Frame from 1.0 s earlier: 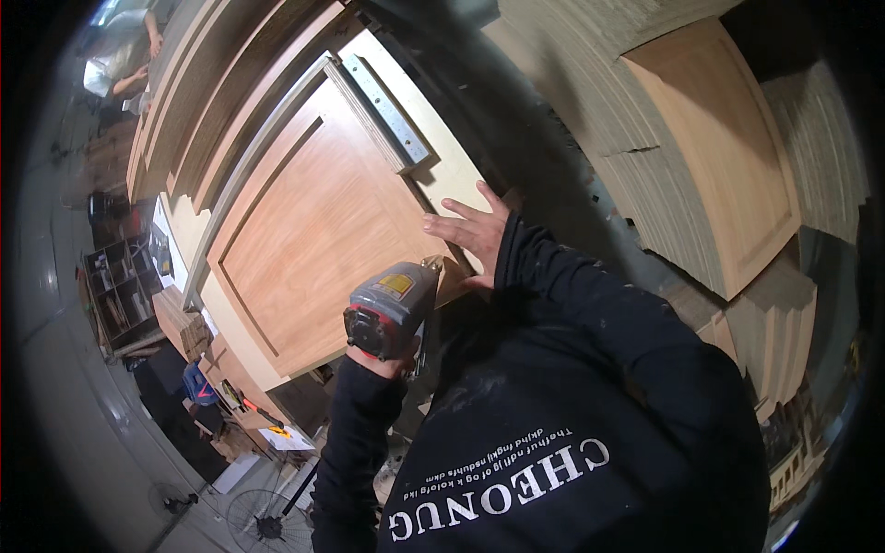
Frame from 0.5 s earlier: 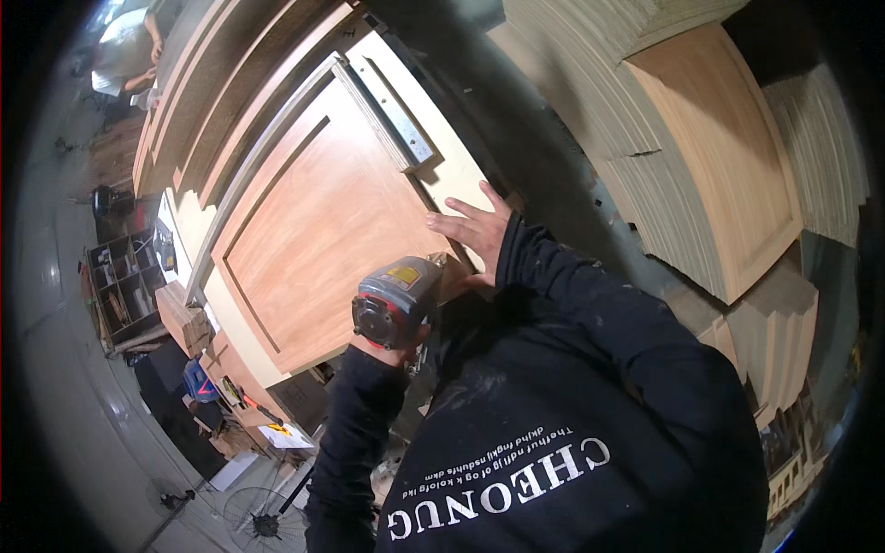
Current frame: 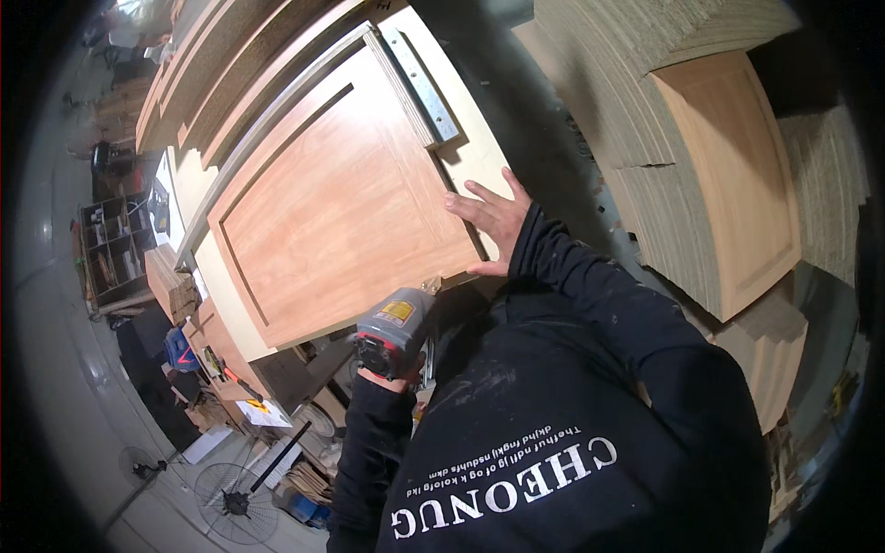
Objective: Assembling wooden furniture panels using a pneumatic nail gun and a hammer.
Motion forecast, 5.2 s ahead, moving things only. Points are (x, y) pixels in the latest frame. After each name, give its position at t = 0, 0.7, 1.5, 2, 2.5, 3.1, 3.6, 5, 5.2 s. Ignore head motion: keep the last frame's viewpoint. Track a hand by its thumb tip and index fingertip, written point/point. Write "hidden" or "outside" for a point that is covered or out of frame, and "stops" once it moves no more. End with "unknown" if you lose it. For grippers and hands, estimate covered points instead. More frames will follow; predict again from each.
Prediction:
gray and red pneumatic nail gun: (396, 329) (405, 324) (332, 325) (339, 344) (349, 344) (288, 349) (283, 340) (261, 352) (213, 313)
framed wooden cabinet door panel: (343, 205) (343, 205) (343, 205) (343, 205) (343, 205) (343, 205) (343, 205) (349, 202) (361, 221)
left hand: (415, 353)/(406, 327) (423, 348)/(417, 317) (359, 345)/(351, 327) (364, 366)/(356, 349) (374, 367)/(365, 352) (311, 366)/(305, 355) (301, 361)/(298, 350) (271, 355)/(264, 339) (230, 335)/(222, 313)
right hand: (476, 268)/(453, 201) (478, 265)/(455, 201) (485, 266)/(461, 208) (484, 264)/(461, 207) (484, 265)/(461, 208) (388, 322)/(365, 276) (369, 308)/(349, 280) (383, 307)/(362, 283) (402, 323)/(380, 300)

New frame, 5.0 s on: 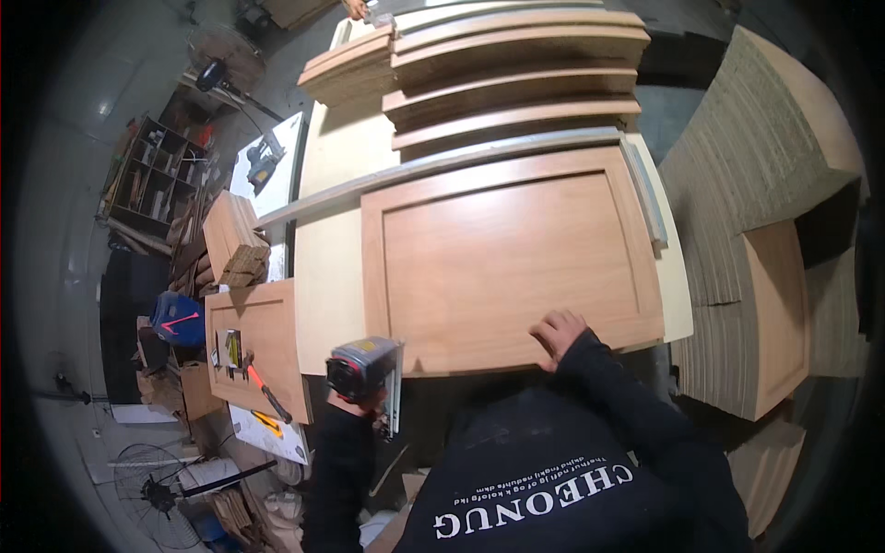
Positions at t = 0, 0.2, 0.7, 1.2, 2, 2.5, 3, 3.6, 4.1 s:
gray and red pneumatic nail gun: (365, 366) (323, 294) (351, 211) (352, 208) (428, 178) (494, 153) (512, 151) (563, 141) (593, 194)
framed wooden cabinet door panel: (512, 260) (517, 281) (521, 290) (522, 292) (525, 285) (509, 276) stops
left hand: (373, 375)/(384, 353) (335, 329)/(334, 300) (353, 240)/(356, 232) (358, 234)/(353, 230) (432, 205)/(436, 196) (465, 202)/(470, 190) (509, 187)/(508, 179) (555, 166)/(564, 159) (573, 219)/(567, 211)
right hand: (544, 361)/(538, 331) (556, 380)/(548, 352) (557, 389)/(549, 360) (555, 387)/(548, 360) (605, 363)/(616, 333) (618, 328)/(646, 287) (616, 326)/(643, 286) (620, 329)/(647, 288) (622, 348)/(642, 305)

